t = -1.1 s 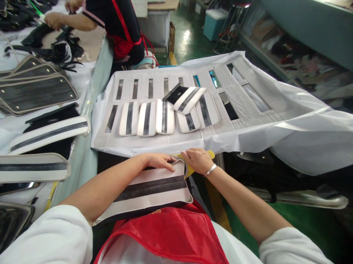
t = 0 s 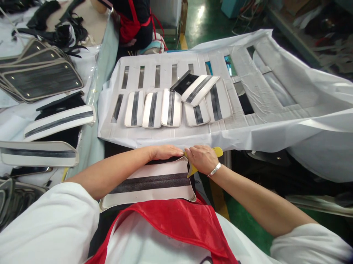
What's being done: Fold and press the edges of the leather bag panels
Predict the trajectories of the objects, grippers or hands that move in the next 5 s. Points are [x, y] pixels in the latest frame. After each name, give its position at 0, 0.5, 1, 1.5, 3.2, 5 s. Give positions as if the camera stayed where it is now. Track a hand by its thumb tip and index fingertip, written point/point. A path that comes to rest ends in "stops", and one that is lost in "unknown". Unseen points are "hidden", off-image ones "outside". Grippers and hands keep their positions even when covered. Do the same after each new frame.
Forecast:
black bag with white striped base: [149, 183] [150, 185] [152, 184] [150, 180] [141, 179] [141, 188]
yellow plastic scraper tool: [199, 161] [198, 162] [197, 162] [195, 165] [209, 196] hidden
left hand: [183, 155]/[184, 161] [184, 160]/[183, 165] [183, 162]/[185, 163] [181, 157]/[187, 160] [181, 181]/[180, 159] [186, 202]/[192, 182]
right hand: [186, 149]/[191, 156] [185, 152]/[190, 157] [184, 153]/[190, 158] [183, 154]/[190, 160] [212, 182]/[202, 197] unknown

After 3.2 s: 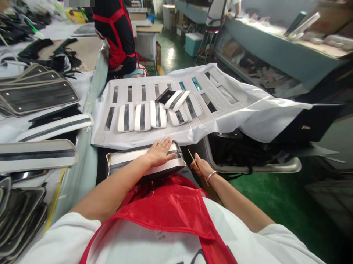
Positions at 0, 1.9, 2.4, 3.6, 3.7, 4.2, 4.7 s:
yellow plastic scraper tool: [196, 164] hidden [192, 167] [190, 162] [190, 161] [190, 163] [185, 163]
left hand: [174, 154]/[171, 142] [180, 169]/[182, 154] [177, 168]/[181, 153] [177, 167]/[179, 164] [177, 166]/[178, 164] [176, 165]/[178, 164] [174, 158]/[178, 151]

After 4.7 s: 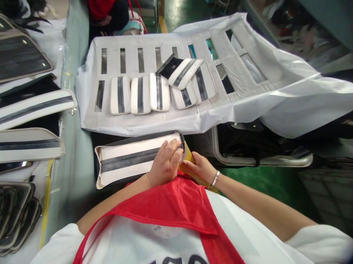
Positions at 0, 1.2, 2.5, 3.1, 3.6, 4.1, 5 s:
black bag with white striped base: [140, 158] [142, 146] [152, 158] [152, 158] [152, 158] [151, 158] [149, 158]
yellow plastic scraper tool: [190, 161] [196, 166] hidden hidden [180, 115] [196, 124] [158, 131]
left hand: [178, 157]/[184, 149] [206, 157]/[210, 146] [181, 100]/[176, 93] [191, 117]/[192, 118] [163, 102]/[163, 97] [179, 133]/[178, 136] [73, 146]/[96, 140]
right hand: [181, 161]/[189, 162] [186, 170]/[187, 169] unknown

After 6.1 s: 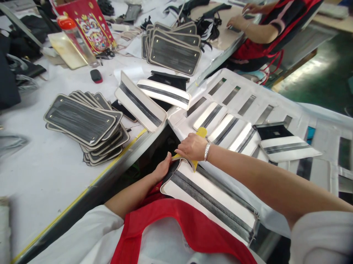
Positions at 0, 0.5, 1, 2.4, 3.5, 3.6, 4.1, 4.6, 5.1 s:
yellow plastic scraper tool: [195, 149] [194, 149] [196, 151] [202, 154] [204, 170] [205, 171] [214, 181] [236, 213] [189, 205]
left hand: [171, 152]/[179, 164] [176, 156]/[178, 169] [179, 157]/[182, 169] [183, 158]/[186, 166] [191, 160]/[190, 161] [192, 161]/[191, 161] [194, 170]/[188, 165] [168, 159]/[173, 159] [164, 173]/[171, 167]
right hand: [175, 151]/[183, 151] [174, 155]/[182, 154] [176, 156]/[184, 155] [181, 155]/[187, 156] [191, 158]/[197, 164] [193, 159]/[198, 164] [200, 168]/[204, 172] [220, 192]/[220, 197] [179, 194]/[183, 193]

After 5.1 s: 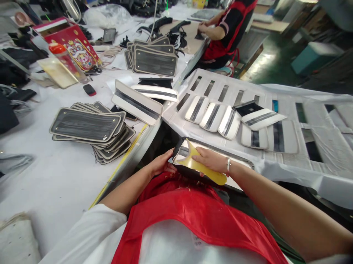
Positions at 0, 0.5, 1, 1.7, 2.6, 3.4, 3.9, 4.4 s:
black bag with white striped base: [212, 167] [213, 169] [215, 166] [215, 166] [215, 165] [221, 162] [225, 164] [230, 170]
yellow plastic scraper tool: [201, 164] [196, 157] [199, 160] [208, 184] [165, 174] [175, 170] [181, 171] [188, 173]
left hand: [174, 151]/[177, 149] [173, 149]/[181, 150] [178, 150]/[172, 156] [182, 154]/[174, 153] [176, 141]/[175, 151] [183, 142]/[177, 149] [196, 147]/[195, 135] [202, 144]/[200, 131]
right hand: [192, 158]/[194, 158] [188, 160]/[190, 153] [189, 162]/[192, 155] [202, 169]/[198, 170] [168, 167]/[165, 171] [176, 167]/[168, 167] unknown

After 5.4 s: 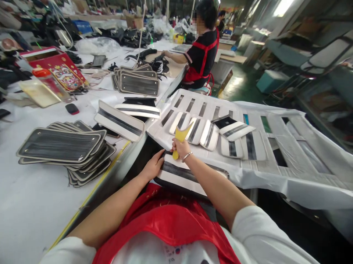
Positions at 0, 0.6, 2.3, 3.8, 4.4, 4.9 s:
yellow plastic scraper tool: [179, 139] [206, 149] [238, 166] stops
left hand: [164, 158]/[165, 150] [172, 165]/[172, 154] [161, 148]/[170, 150] [161, 183]/[156, 169] [162, 185]/[158, 163] [175, 194]/[179, 172]
right hand: [172, 138]/[174, 139] [197, 147]/[199, 148] [228, 176]/[220, 169] [198, 157]/[199, 148] [177, 161]/[181, 158] [183, 169]/[189, 163]

